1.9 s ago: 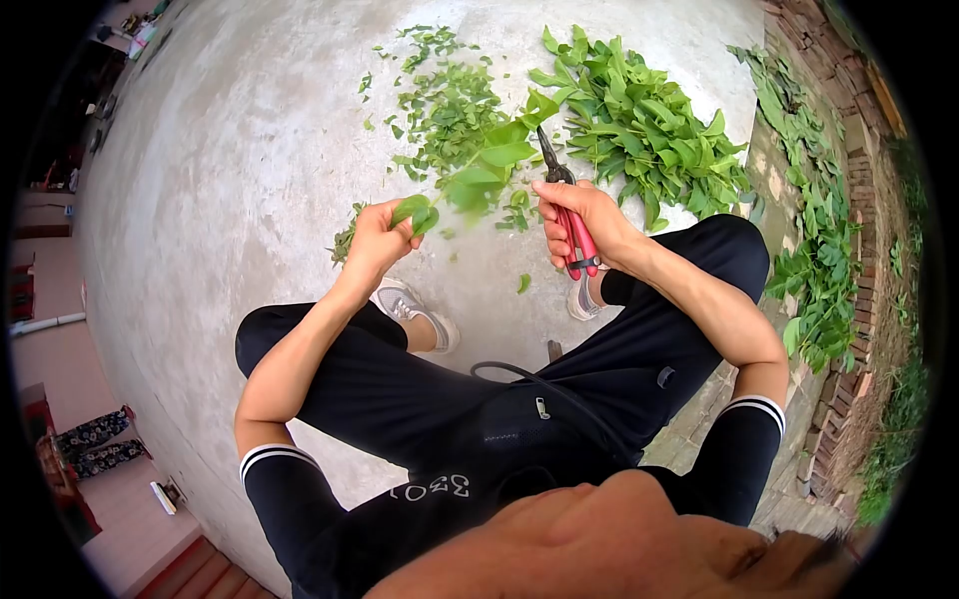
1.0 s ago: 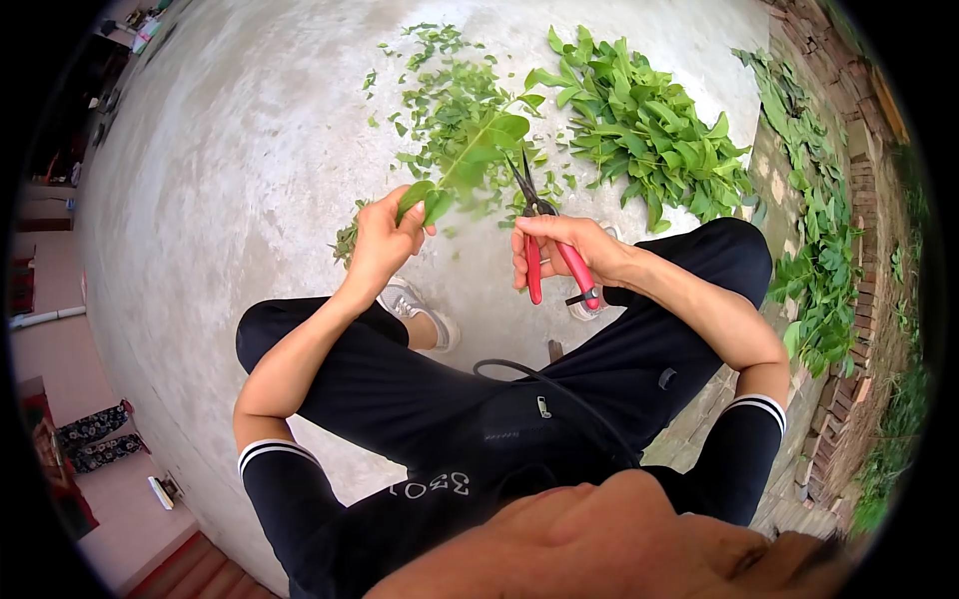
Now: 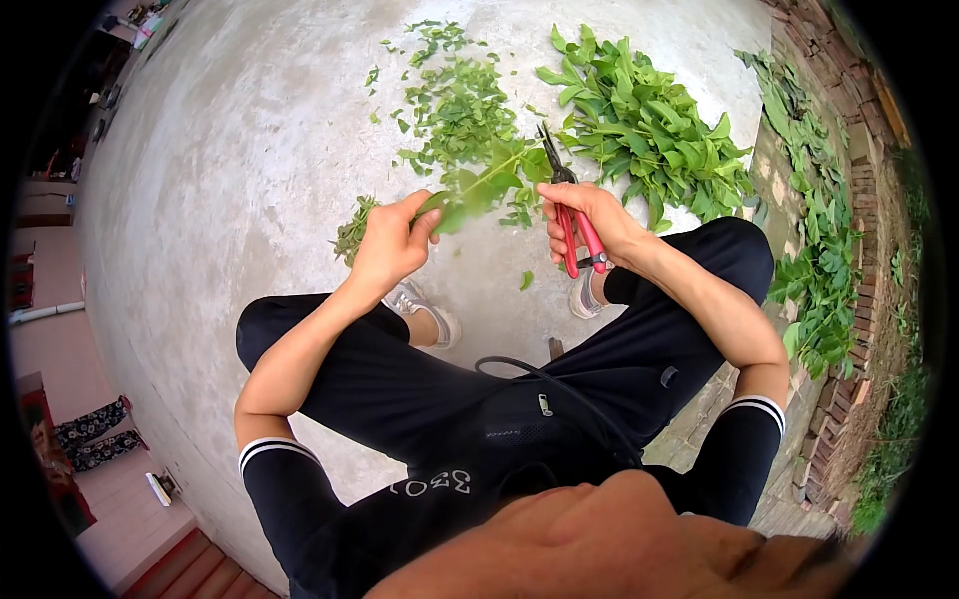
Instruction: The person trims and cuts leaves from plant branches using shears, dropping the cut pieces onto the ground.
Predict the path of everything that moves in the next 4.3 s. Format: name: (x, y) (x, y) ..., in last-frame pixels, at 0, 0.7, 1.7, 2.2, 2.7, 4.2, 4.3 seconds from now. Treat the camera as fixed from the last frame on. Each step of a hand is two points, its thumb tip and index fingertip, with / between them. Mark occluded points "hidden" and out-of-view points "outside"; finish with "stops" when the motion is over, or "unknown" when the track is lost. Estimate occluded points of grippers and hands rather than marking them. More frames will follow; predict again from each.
red-handled pruning shears: (568, 202) (546, 215) (543, 217) (570, 187) (529, 226) (581, 173) (561, 195)
slender leafy branch: (482, 180) (494, 177) (481, 174) (486, 175) (469, 142) (464, 161) (456, 154)
left hand: (434, 211)/(436, 209) (449, 231)/(444, 230) (438, 239)/(446, 228) (441, 220)/(448, 222) (437, 195)/(447, 202) (428, 205)/(438, 211) (423, 196)/(433, 204)
right hand: (543, 190)/(555, 223) (536, 183)/(509, 229) (520, 209)/(520, 250) (542, 168)/(552, 201) (509, 217)/(503, 260) (550, 155)/(561, 193) (534, 177)/(550, 218)

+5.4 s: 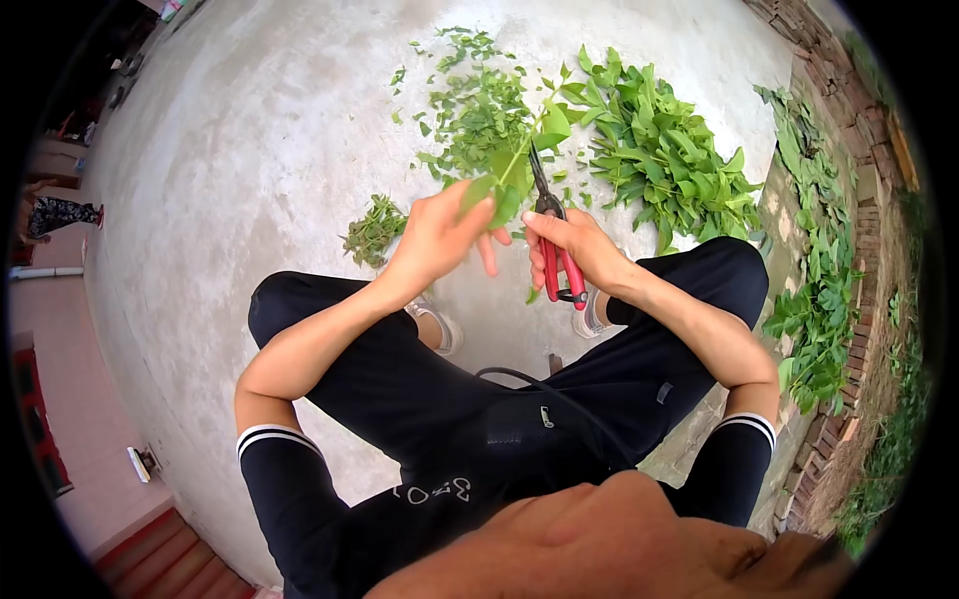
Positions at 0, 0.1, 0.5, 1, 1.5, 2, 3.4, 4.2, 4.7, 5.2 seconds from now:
red-handled pruning shears: (553, 228) (558, 227) (564, 236) (545, 226) (546, 222) (545, 216) (592, 150) (612, 160) (575, 188) (584, 180)
slender leafy branch: (517, 156) (521, 152) (478, 126) (513, 143) (493, 132) (499, 140) (514, 112) (518, 135) (543, 125) (492, 98)
single green leaf: hidden hidden hidden (491, 128) (472, 116) (478, 121) (482, 118) (560, 127) (528, 210) (529, 200)
left hand: (493, 200)/(501, 205) (492, 202)/(497, 205) (441, 187)/(445, 175) (451, 212)/(461, 191) (444, 197)/(448, 173) (444, 192)/(452, 179) (471, 193)/(470, 175) (487, 168)/(490, 175) (525, 190)/(529, 184) (513, 185)/(515, 173)
right hand: (529, 217)/(541, 249) (530, 217)/(542, 246) (535, 231)/(547, 256) (546, 185)/(518, 249) (559, 172)/(533, 263) (563, 171)/(537, 259) (551, 158)/(577, 127) (557, 158)/(597, 158) (533, 217)/(563, 201) (545, 199)/(569, 186)

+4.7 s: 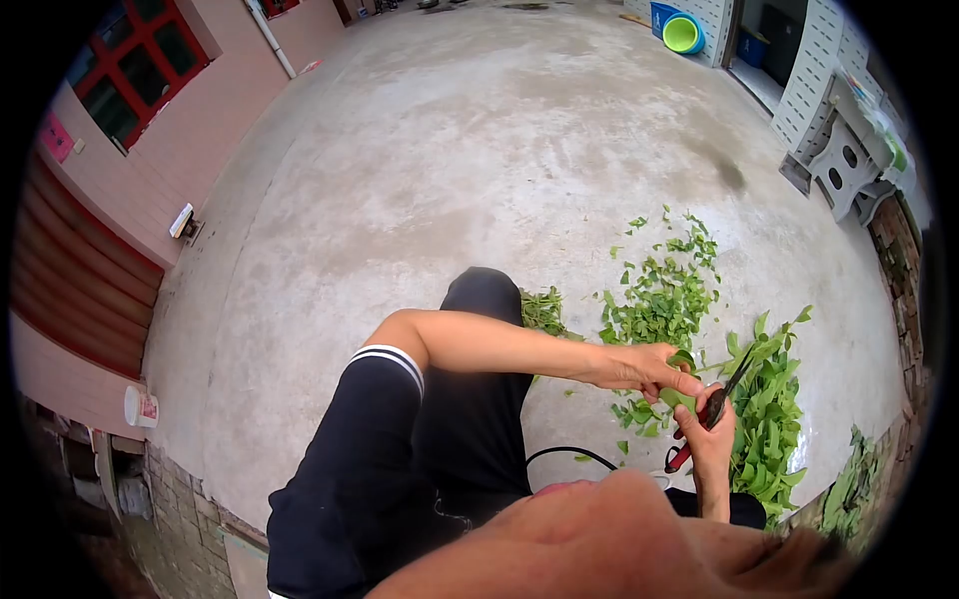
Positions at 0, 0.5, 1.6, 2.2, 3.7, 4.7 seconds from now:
red-handled pruning shears: (712, 409) (721, 408) (682, 418) (694, 416) (750, 406) (749, 407)
slender leafy branch: (730, 359) (718, 320) (719, 286) (720, 285) (729, 384) (736, 388)
single green leaf: (679, 400) (684, 394) (709, 336) (706, 330) hidden hidden
left hand: (693, 388)/(690, 385) (687, 378)/(688, 372) (696, 329)/(694, 320) (696, 325)/(690, 318) (705, 383)/(698, 400) (705, 405)/(700, 393)
right hand: (677, 406)/(698, 411) (693, 401)/(710, 405) (666, 403)/(670, 406) (679, 399)/(673, 415) (732, 385)/(744, 396) (721, 387)/(740, 399)

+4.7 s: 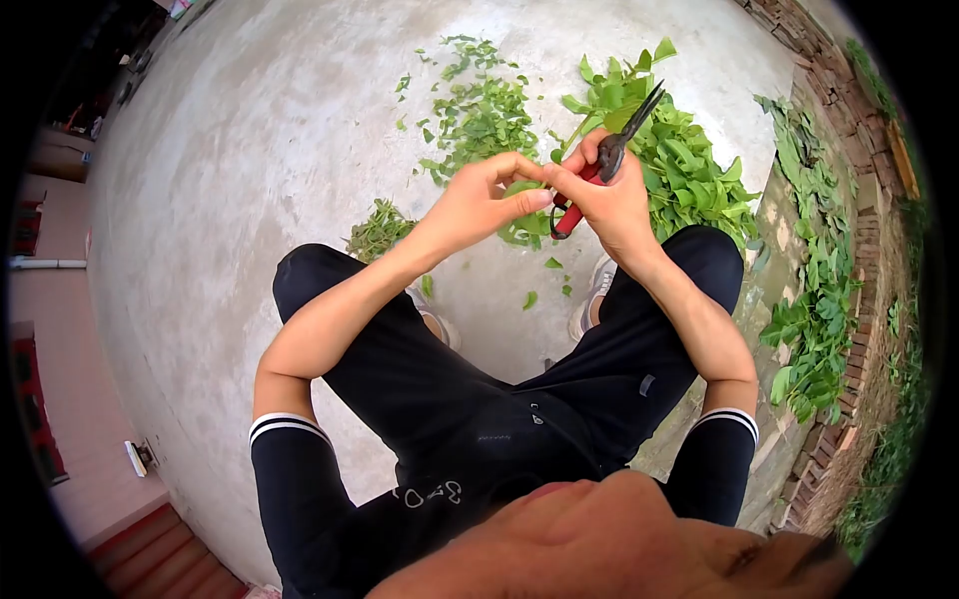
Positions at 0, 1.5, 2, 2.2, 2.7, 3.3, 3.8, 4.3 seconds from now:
red-handled pruning shears: (604, 162) (592, 210) (619, 176) (598, 191) (564, 232) (555, 248) (613, 180) (664, 202)
slender leafy branch: (572, 154) (537, 230) (537, 230) (537, 230) (537, 230) (537, 230) (537, 230) (537, 221)
single green leaf: (524, 199) (490, 207) (545, 181) (524, 149) (526, 157) (520, 156) (502, 167) hidden
left hand: (549, 199)/(539, 188) (501, 184)/(505, 179) (534, 205)/(531, 199) (508, 165)/(510, 167) (511, 174)/(510, 176) (505, 166)/(493, 155) (497, 164)/(498, 163) (506, 204)/(509, 195)
right hand: (550, 167)/(586, 161) (558, 217)/(583, 215) (571, 182)/(598, 176) (556, 185)/(572, 189) (528, 227)/(551, 242) (523, 242)/(532, 254) (600, 146)/(579, 184) (659, 167)/(635, 194)

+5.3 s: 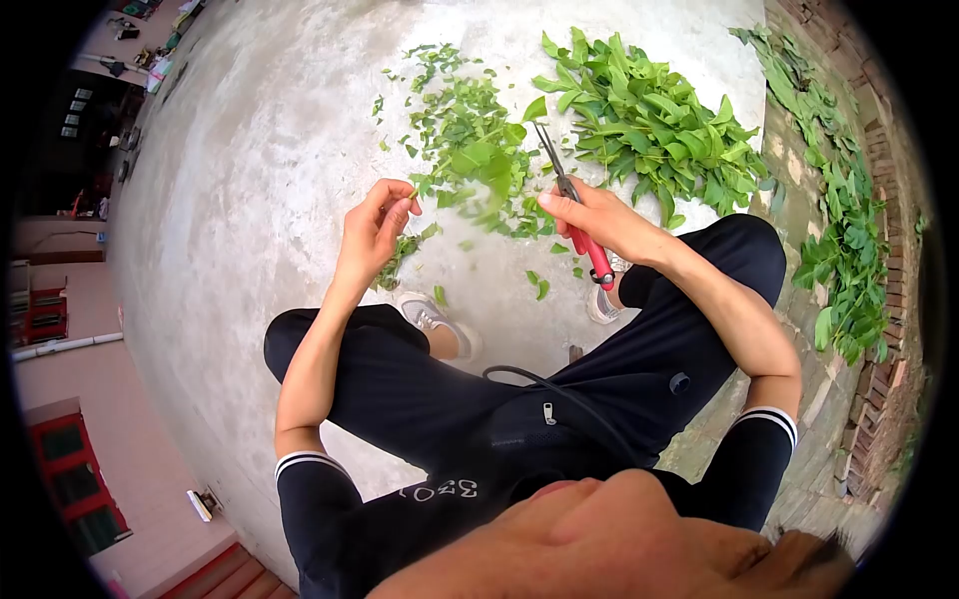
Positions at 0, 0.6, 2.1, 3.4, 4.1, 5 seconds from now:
red-handled pruning shears: (574, 207) (563, 206) (560, 197) (533, 239) (536, 239) (541, 242)
slender leafy branch: (477, 160) (450, 156) (464, 170) (470, 198) (477, 203) (462, 175)
left hand: (410, 203)/(414, 196) (404, 207)/(406, 200) (429, 217)/(434, 212) (446, 226)/(449, 214) (467, 228)/(471, 215) (460, 191)/(466, 181)
right hand: (544, 196)/(561, 215) (535, 191)/(560, 230) (539, 173)/(539, 220) (503, 229)/(528, 260) (504, 230)/(536, 257) (509, 230)/(539, 257)

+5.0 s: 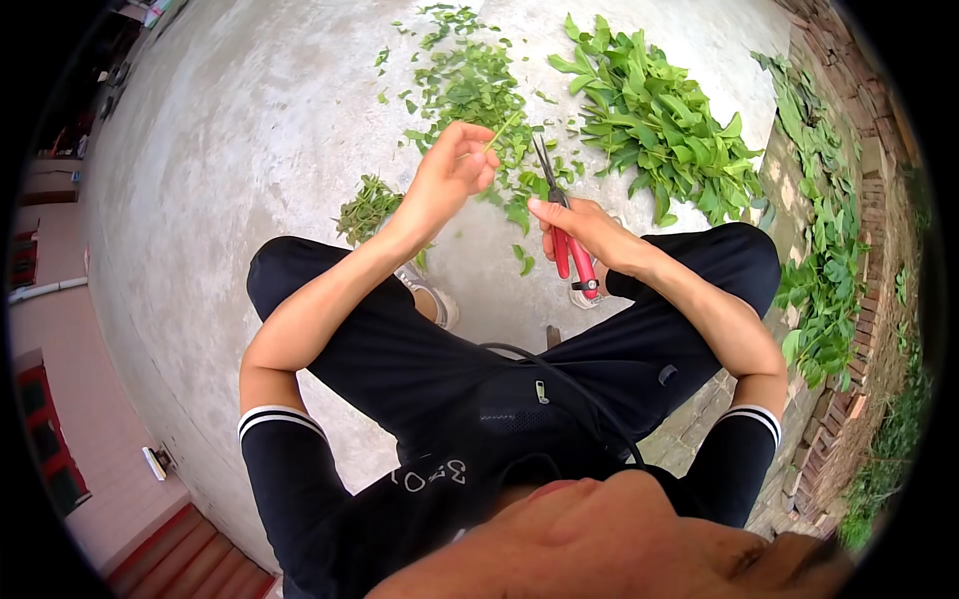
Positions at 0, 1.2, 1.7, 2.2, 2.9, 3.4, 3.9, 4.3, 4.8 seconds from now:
red-handled pruning shears: (562, 219) (587, 190) (668, 191) (792, 226) (795, 218) (685, 212) (544, 190) (531, 208) (552, 229)
slender leafy branch: (499, 135) (472, 99) hidden hidden hidden hidden hidden hidden hidden
broad-leaved branch: hidden hidden hidden hidden (610, 135) (511, 148) (392, 162) (408, 181) (433, 202)
left hand: (487, 151)/(492, 142) (468, 90)/(473, 84) (367, 152)/(359, 134) (474, 195)/(495, 187) (609, 166)/(606, 167) (451, 184)/(449, 180) (333, 204)/(332, 200) (343, 211)/(346, 207) (352, 219)/(371, 213)
right hand: (533, 202)/(555, 234) (566, 163)/(567, 201) (639, 181)/(635, 193) (803, 202)/(787, 193) (797, 202)/(784, 195) (673, 216)/(663, 200) (546, 218)/(520, 193) (547, 243)/(508, 218) (553, 248)/(545, 234)

